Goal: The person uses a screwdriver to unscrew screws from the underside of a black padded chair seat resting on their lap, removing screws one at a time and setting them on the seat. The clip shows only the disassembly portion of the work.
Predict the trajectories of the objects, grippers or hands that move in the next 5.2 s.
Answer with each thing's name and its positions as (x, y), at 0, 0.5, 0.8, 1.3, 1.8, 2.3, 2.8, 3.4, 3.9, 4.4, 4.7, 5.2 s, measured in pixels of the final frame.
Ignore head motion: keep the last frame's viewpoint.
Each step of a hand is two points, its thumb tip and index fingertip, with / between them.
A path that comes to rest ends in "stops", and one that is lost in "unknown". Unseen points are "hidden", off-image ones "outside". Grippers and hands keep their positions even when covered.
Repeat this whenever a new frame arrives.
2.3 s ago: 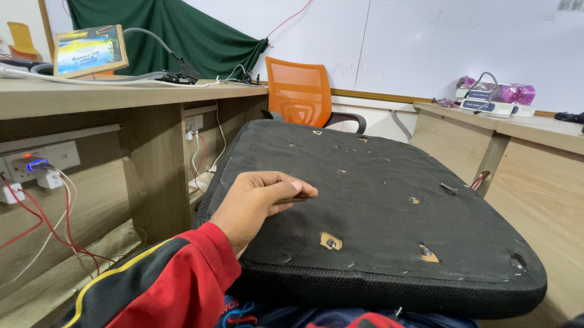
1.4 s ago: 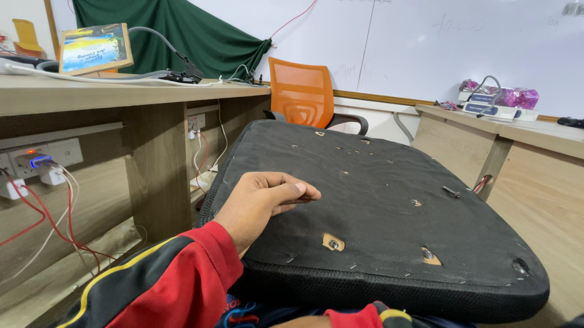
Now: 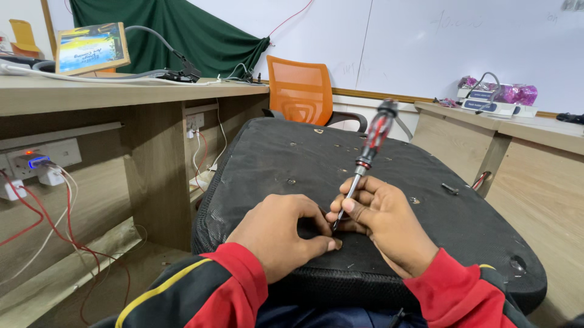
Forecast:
red and black screwdriver: (367, 159) (371, 156) (372, 159) (374, 162) (364, 161) (361, 162) (350, 168) (349, 163) (344, 162) (343, 162) (338, 162) (345, 162)
left hand: (332, 249)/(323, 239) (334, 245)/(318, 234) (330, 244)/(319, 235) (323, 246)/(320, 238) (329, 245)/(318, 228) (327, 245)/(317, 214) (327, 246)/(313, 212) (334, 246)/(313, 172) (329, 248)/(315, 185) (332, 246)/(319, 201) (336, 247)/(322, 203) (333, 250)/(310, 230)
right hand: (345, 202)/(341, 192) (343, 207)/(343, 197) (338, 205)/(338, 195) (342, 209)/(341, 198) (335, 215)/(334, 206) (334, 215)/(335, 209) (324, 220)/(323, 206) (330, 206)/(318, 189) (334, 201)/(322, 197) (336, 203)/(323, 201) (331, 205)/(323, 203) (338, 205)/(325, 203)

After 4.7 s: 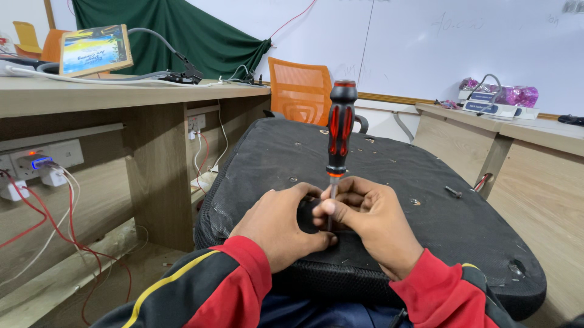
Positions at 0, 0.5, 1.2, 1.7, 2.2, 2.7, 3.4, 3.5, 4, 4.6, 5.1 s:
red and black screwdriver: (337, 158) (344, 157) (342, 157) (343, 157) (338, 158) (345, 158) (349, 158) (344, 156) (338, 156) (341, 157) (347, 157)
left hand: (334, 240)/(321, 199) (332, 244)/(309, 225) (332, 243)/(315, 216) (331, 245)/(309, 225) (332, 245)/(308, 224) (334, 244)/(317, 216) (330, 243)/(314, 216) (334, 243)/(319, 215) (332, 242)/(315, 222) (335, 241)/(319, 210) (332, 244)/(318, 221)

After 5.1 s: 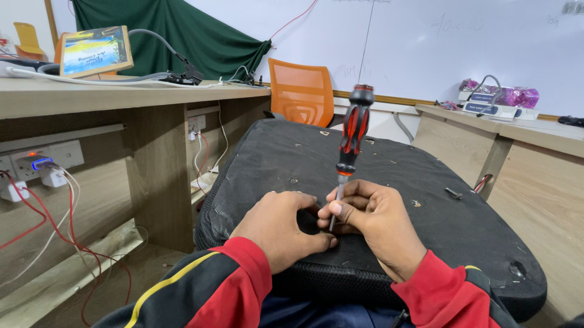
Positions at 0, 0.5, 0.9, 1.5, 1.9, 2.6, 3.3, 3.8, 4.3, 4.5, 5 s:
red and black screwdriver: (348, 159) (346, 158) (348, 160) (343, 158) (344, 158) (349, 159) (331, 158) (343, 156) (348, 156) (341, 153) (340, 154)
left hand: (332, 245)/(319, 223) (332, 243)/(318, 212) (332, 244)/(316, 216) (334, 243)/(320, 214) (334, 244)/(320, 215) (333, 244)/(315, 218) (332, 244)/(311, 222) (334, 241)/(319, 211) (332, 239)/(319, 218) (330, 238)/(315, 217) (332, 239)/(320, 208)

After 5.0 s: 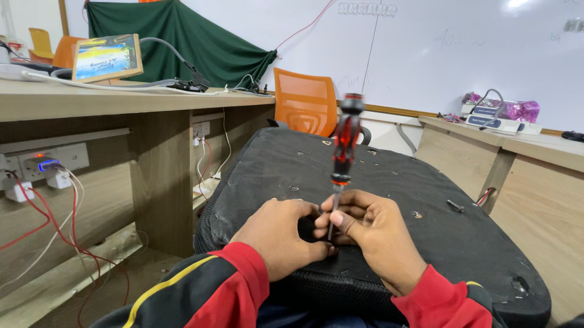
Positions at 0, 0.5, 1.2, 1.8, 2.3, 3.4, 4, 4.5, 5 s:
left hand: (333, 252)/(322, 220) (332, 254)/(318, 222) (330, 253)/(319, 222) (333, 253)/(315, 218) (329, 253)/(317, 226) (331, 252)/(314, 229) (331, 252)/(317, 219) (329, 253)/(312, 229) (330, 254)/(316, 222)

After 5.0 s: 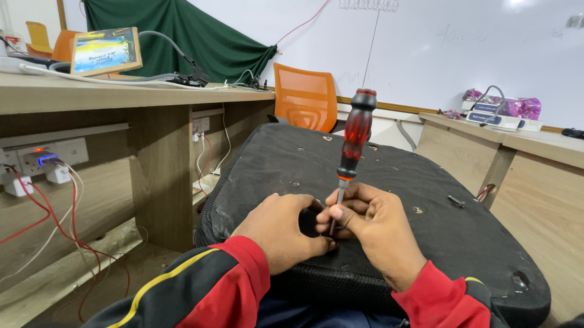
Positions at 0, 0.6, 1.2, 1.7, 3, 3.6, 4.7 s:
left hand: (330, 248)/(316, 216) (329, 248)/(312, 225) (334, 248)/(314, 194) (330, 247)/(306, 167) (330, 249)/(309, 222) (330, 248)/(306, 222) (331, 255)/(304, 183)

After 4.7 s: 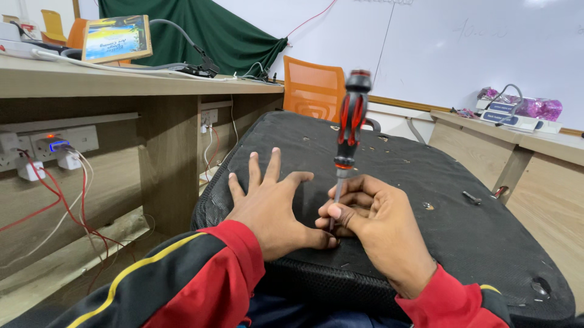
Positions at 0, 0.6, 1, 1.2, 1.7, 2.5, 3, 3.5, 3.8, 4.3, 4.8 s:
left hand: (332, 248)/(307, 173) (333, 242)/(306, 188) (332, 242)/(308, 196) (333, 241)/(306, 197) (332, 239)/(312, 203) (328, 241)/(318, 203) (329, 240)/(318, 200) (329, 240)/(314, 203) (330, 239)/(315, 198) (331, 240)/(310, 199) (329, 240)/(316, 201)
right hand: (333, 205)/(333, 197) (324, 203)/(326, 196) (333, 199)/(330, 192) (336, 196)/(324, 185) (335, 191)/(329, 186) (326, 202)/(319, 186) (332, 196)/(323, 194) (330, 196)/(330, 192) (329, 196)/(324, 195) (338, 199)/(327, 186) (333, 198)/(329, 191)

